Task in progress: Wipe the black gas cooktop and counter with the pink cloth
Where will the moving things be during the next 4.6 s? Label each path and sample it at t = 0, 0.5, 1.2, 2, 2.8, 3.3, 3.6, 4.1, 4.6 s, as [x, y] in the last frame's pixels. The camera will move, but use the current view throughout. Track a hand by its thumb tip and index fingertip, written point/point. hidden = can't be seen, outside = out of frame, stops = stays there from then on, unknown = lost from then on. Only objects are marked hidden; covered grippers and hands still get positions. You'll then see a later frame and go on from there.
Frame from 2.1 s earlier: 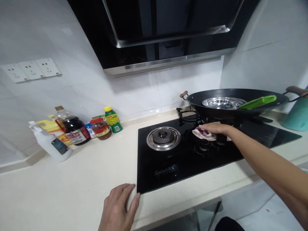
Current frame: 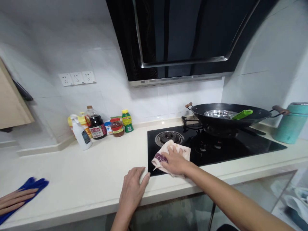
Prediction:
pink cloth with purple stripe: [171, 158] [177, 157] [152, 174] [179, 172] [212, 176] [232, 173] [174, 185] [168, 187] [176, 185]
left hand: [147, 174]/[147, 170] [146, 174]/[146, 170] [140, 170]/[140, 162] [146, 173]/[145, 167] [145, 172]/[145, 168] [147, 173]/[146, 169] [145, 174]/[144, 168] [168, 203]/[164, 180] [187, 200]/[187, 178]
right hand: [160, 163]/[161, 154] [169, 157]/[168, 151] [143, 185]/[138, 173] [173, 182]/[170, 170] [210, 184]/[206, 170] [221, 174]/[219, 166] [172, 196]/[168, 179] [180, 192]/[173, 178] [190, 166]/[188, 158]

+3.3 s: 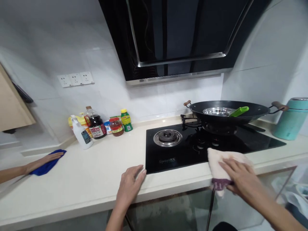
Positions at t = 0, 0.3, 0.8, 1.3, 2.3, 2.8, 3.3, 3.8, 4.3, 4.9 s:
pink cloth with purple stripe: [228, 170] [171, 182] [165, 184] [173, 183] [138, 192] [176, 186] [103, 204] [157, 192] [139, 196] [125, 177]
left hand: [144, 171]/[143, 167] [142, 172]/[142, 166] [164, 200]/[161, 177] [184, 196]/[184, 175] [145, 205]/[146, 185] [186, 200]/[185, 180] [103, 215]/[105, 193] [170, 205]/[164, 179] [149, 208]/[144, 181] [131, 166]/[130, 157]
right hand: [218, 171]/[216, 163] [169, 193]/[165, 176] [176, 189]/[170, 175] [187, 163]/[186, 156] [187, 164]/[186, 157] [190, 164]/[186, 158] [188, 165]/[185, 158] stops

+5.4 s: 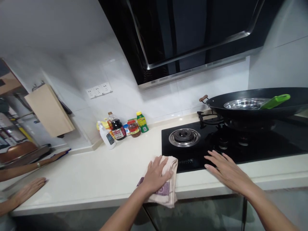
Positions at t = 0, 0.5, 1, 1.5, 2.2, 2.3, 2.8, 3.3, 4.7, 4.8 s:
pink cloth with purple stripe: [160, 180] [142, 165] [164, 148] [175, 148] [207, 173] [204, 173] [158, 158] [140, 165] [116, 196] [120, 197]
left hand: [171, 172]/[167, 159] [145, 155]/[146, 154] [172, 143]/[168, 138] [186, 139]/[183, 136] [229, 169]/[225, 157] [223, 167]/[221, 156] [164, 149]/[162, 144] [147, 156]/[143, 152] [117, 188]/[119, 178] [119, 192]/[121, 181]
right hand: [206, 167]/[205, 159] [206, 167]/[205, 159] [206, 167]/[205, 159] [207, 168]/[205, 159] [224, 154]/[217, 152] [221, 156]/[215, 154] [212, 165]/[211, 159] [212, 166]/[210, 159] [214, 169]/[212, 160] [214, 169]/[212, 160]

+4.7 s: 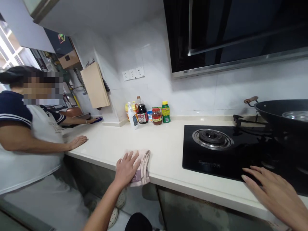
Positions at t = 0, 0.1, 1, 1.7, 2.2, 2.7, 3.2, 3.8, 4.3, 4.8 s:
pink cloth with purple stripe: [136, 167] [140, 169] [150, 176] [170, 179] [225, 192] [228, 197] [198, 183] outside [213, 186] [217, 175]
left hand: [138, 161]/[140, 154] [139, 165]/[141, 157] [151, 187]/[149, 170] [173, 185]/[172, 172] [238, 201]/[241, 185] [180, 166]/[181, 160] [179, 159]/[179, 157] [184, 164]/[183, 161] [184, 163]/[183, 161] [180, 161]/[180, 160]
right hand: [246, 181]/[244, 170] [245, 181]/[243, 171] [243, 178]/[242, 169] [243, 172]/[241, 166] [258, 193]/[242, 177] [204, 198]/[204, 175] [183, 184]/[179, 172] outside [194, 182]/[197, 171] [202, 160]/[207, 156]

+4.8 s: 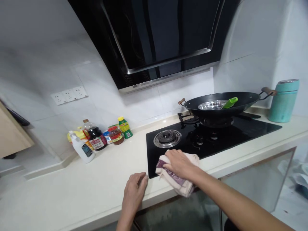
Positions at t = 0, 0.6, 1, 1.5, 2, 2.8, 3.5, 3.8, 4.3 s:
pink cloth with purple stripe: [177, 172] [209, 164] [227, 157] [228, 154] [215, 157] [169, 155] [191, 145] [185, 152] [166, 154]
right hand: [164, 165]/[167, 159] [197, 156]/[195, 152] [215, 147]/[215, 145] [220, 143]/[218, 141] [205, 148]/[208, 149] [159, 151]/[156, 148] [185, 138]/[187, 138] [175, 149]/[176, 145] [155, 156]/[156, 148]

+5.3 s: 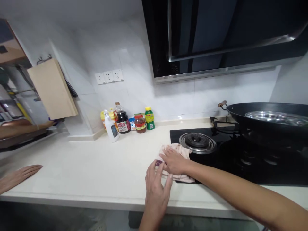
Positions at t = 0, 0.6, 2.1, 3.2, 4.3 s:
pink cloth with purple stripe: [175, 162] [187, 186] [152, 148] [153, 162] [143, 176]
left hand: [167, 176]/[164, 164] [188, 186]/[180, 166] [159, 143]/[153, 139] [161, 157]/[157, 149] [153, 170]/[149, 160]
right hand: [160, 166]/[159, 155] [212, 188]/[204, 174] [214, 185]/[210, 175] stops

